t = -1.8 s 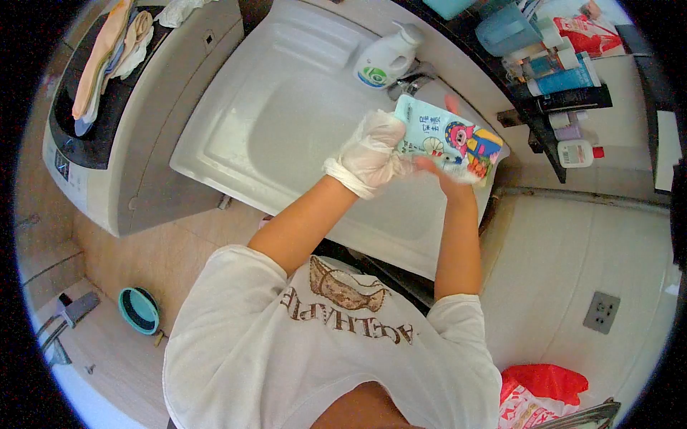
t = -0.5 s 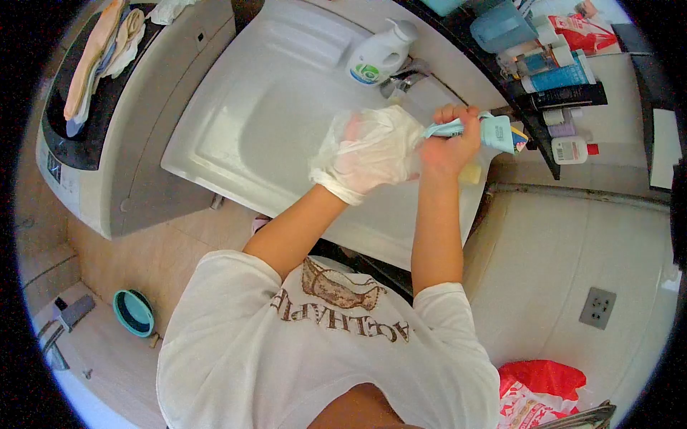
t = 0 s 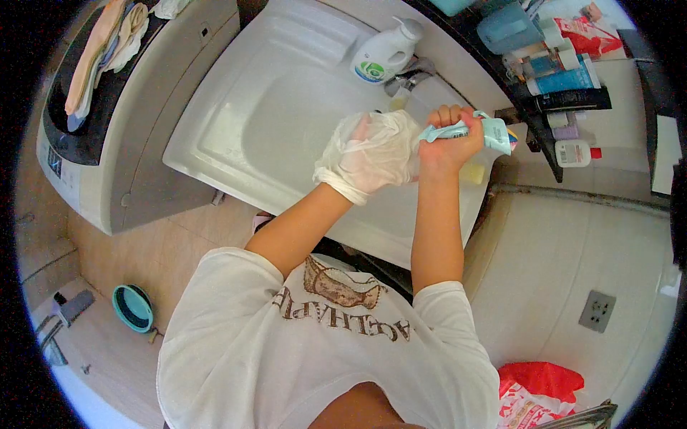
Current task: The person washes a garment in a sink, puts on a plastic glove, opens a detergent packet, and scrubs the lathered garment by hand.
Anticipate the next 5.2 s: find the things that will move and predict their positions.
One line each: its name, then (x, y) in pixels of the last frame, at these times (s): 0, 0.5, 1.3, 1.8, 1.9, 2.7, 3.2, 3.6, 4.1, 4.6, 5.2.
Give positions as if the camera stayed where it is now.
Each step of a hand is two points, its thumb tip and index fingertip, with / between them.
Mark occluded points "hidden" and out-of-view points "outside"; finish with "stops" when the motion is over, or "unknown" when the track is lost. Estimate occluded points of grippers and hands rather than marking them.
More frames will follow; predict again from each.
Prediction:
light blue detergent pouch: (470, 132) (464, 132) (453, 123) (458, 125) (462, 131) (474, 138) (455, 141) (462, 159) (439, 129) (429, 89) (440, 90)
small white garment: (367, 153) (366, 153) (363, 149) (366, 149) (365, 149) (367, 150) (364, 147) (356, 134) (354, 143) stops
left hand: (368, 117)/(405, 118) (367, 116)/(403, 118) (366, 111)/(406, 112) (367, 112)/(406, 113) (365, 113)/(404, 114) (368, 114)/(407, 115) (399, 137)/(410, 122) (396, 141)/(394, 111) (343, 118)/(374, 105) (343, 126)/(375, 115) (336, 118)/(370, 113)
right hand: (465, 112)/(465, 119) (474, 106)/(460, 121) (433, 104)/(443, 97) (441, 100)/(447, 104) (445, 100)/(447, 109) (480, 108)/(463, 119) (432, 131)/(450, 119) (447, 152)/(457, 140) (452, 129)/(458, 120) (442, 85)/(448, 73) (451, 79)/(455, 77)

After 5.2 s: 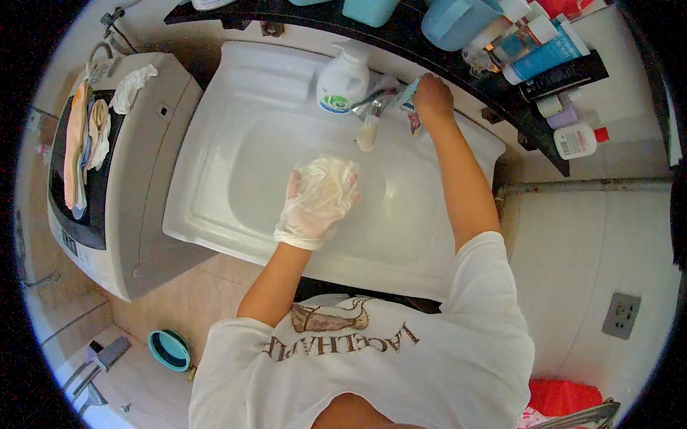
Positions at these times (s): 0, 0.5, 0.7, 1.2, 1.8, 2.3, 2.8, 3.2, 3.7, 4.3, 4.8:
small white garment: (319, 198) (321, 198) (321, 196) (311, 204) (299, 208) (310, 190) (313, 206) (300, 203) (311, 189) (301, 199) (326, 195)
left hand: (298, 171)/(330, 158) (301, 172)/(336, 161) (300, 169)/(334, 156) (299, 185)/(319, 147) (290, 173)/(327, 154) (291, 169)/(329, 160) (310, 186)/(306, 156) (294, 170)/(329, 152) (289, 189)/(307, 163) (290, 171)/(323, 154) (297, 179)/(330, 153)
right hand: (419, 90)/(423, 86) (407, 92)/(411, 83) (415, 93)/(421, 83) (304, 200)/(319, 157) (299, 192)/(316, 149) (290, 218)/(305, 176) (290, 194)/(309, 147) (299, 188)/(315, 150) (290, 224)/(301, 185) (311, 192)/(328, 156) (288, 235)/(294, 190)

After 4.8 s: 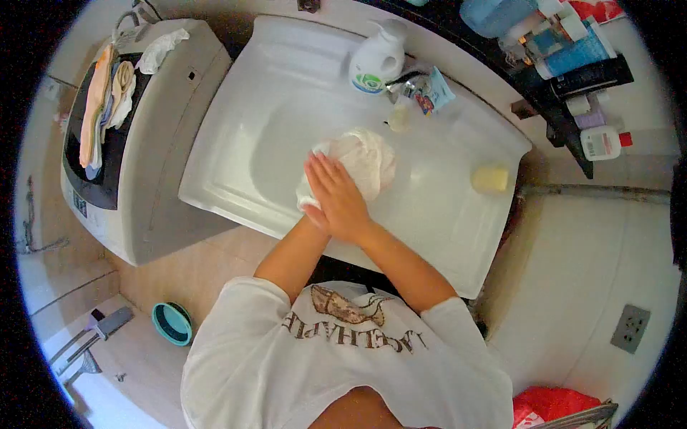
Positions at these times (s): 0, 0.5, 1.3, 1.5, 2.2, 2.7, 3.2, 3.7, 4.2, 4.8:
small white garment: (354, 166) (336, 178) (385, 166) (366, 172) (346, 159) (357, 162) (365, 156) (380, 171) (364, 164) (357, 164)
left hand: (327, 147)/(363, 124) (331, 141)/(368, 128) (337, 159)/(363, 158) (357, 159)/(382, 164) (362, 147)/(371, 161) (380, 165)/(373, 163) (357, 149)/(365, 139) (350, 153)/(360, 152) (383, 178)/(382, 160) (369, 156)/(379, 162)
right hand: (310, 205)/(321, 160) (335, 157)/(355, 121) (429, 138)/(420, 137) (357, 176)/(364, 170) (358, 154)/(363, 159) (366, 146)/(370, 153) (372, 176)/(369, 165) (401, 171)/(407, 158) (363, 166)/(372, 167) (374, 151)/(375, 161)

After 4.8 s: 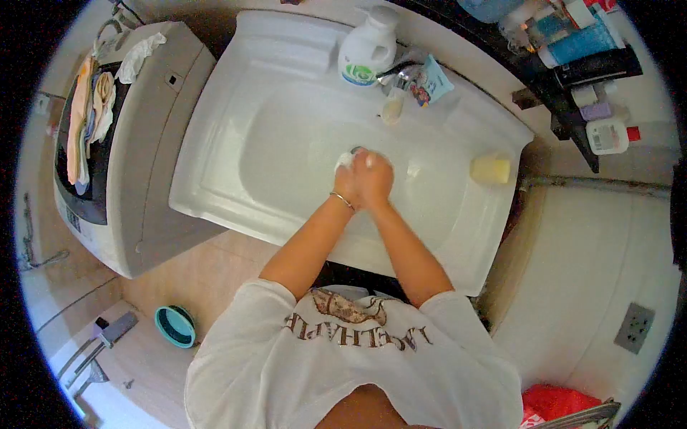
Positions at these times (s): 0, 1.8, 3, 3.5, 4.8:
left hand: (362, 153)/(373, 158) (366, 176)/(367, 173) (367, 154)/(383, 154) (361, 163)/(374, 165) (359, 160)/(369, 155)
right hand: (367, 147)/(368, 158) (364, 166)/(378, 143) (367, 177)/(371, 154) (366, 170)/(370, 151) (360, 170)/(357, 152)

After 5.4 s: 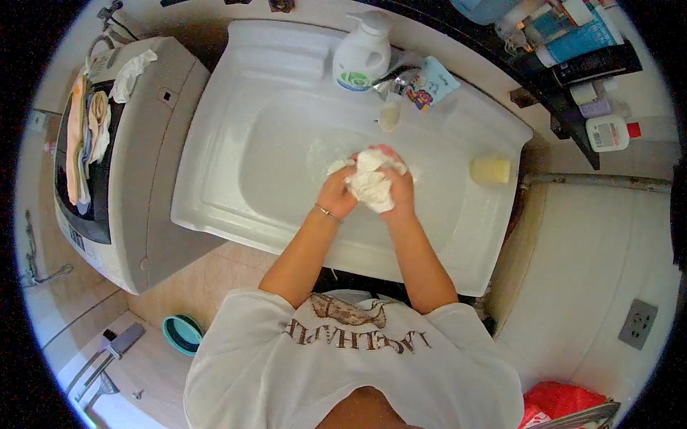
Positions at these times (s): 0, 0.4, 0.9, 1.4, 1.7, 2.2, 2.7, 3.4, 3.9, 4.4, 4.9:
small white garment: (371, 179) (353, 184) (365, 170) (350, 182) (349, 163) (361, 179) (362, 186) (372, 184) (346, 169) (349, 172) (357, 180)
left hand: (351, 159)/(366, 156) (349, 152)/(358, 143) (365, 166)/(369, 153) (350, 162)/(356, 150) (349, 161)/(352, 150) (353, 167)/(351, 161) (361, 177)/(364, 159) (373, 177)/(365, 186) (333, 142)/(333, 142) (358, 158)/(371, 158) (366, 168)/(371, 169)
right hand: (377, 172)/(376, 149) (355, 181)/(361, 154) (359, 166)/(362, 147) (350, 181)/(354, 160) (354, 167)/(360, 150) (362, 169)/(368, 156) (354, 169)/(363, 165) (371, 152)/(376, 153) (360, 179)/(364, 165) (355, 160)/(366, 158) (366, 164)/(379, 161)

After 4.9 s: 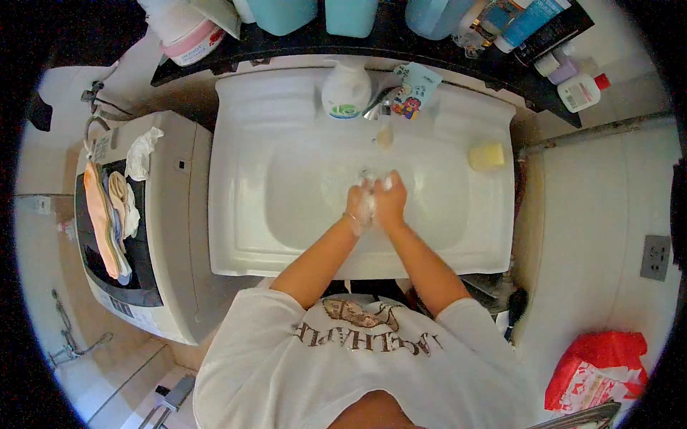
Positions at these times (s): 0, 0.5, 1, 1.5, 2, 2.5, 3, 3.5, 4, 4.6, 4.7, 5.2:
small white garment: (370, 196) (367, 190) (371, 197) (368, 187) (355, 190) (375, 194) (355, 185) (385, 193) (374, 174) (382, 181) (375, 178) (385, 189)
left hand: (375, 184)/(379, 183) (366, 172)/(375, 183) (366, 179)/(377, 181) (337, 169)/(354, 170) (363, 172)/(378, 170) (370, 180)/(381, 181) (368, 167)/(383, 170) (380, 183)/(392, 178) (356, 158)/(367, 156) (368, 171)/(386, 171) (374, 168)/(388, 173) (383, 173)/(393, 176)
right hand: (374, 181)/(385, 175) (373, 181)/(382, 178) (375, 179)/(381, 174) (371, 197)/(375, 181) (358, 190)/(369, 186) (377, 170)/(386, 171) (370, 174)/(381, 175) (394, 168)/(399, 167) (393, 178)/(392, 163) (370, 166)/(378, 175) (386, 154)/(389, 167) (387, 164)/(389, 166)

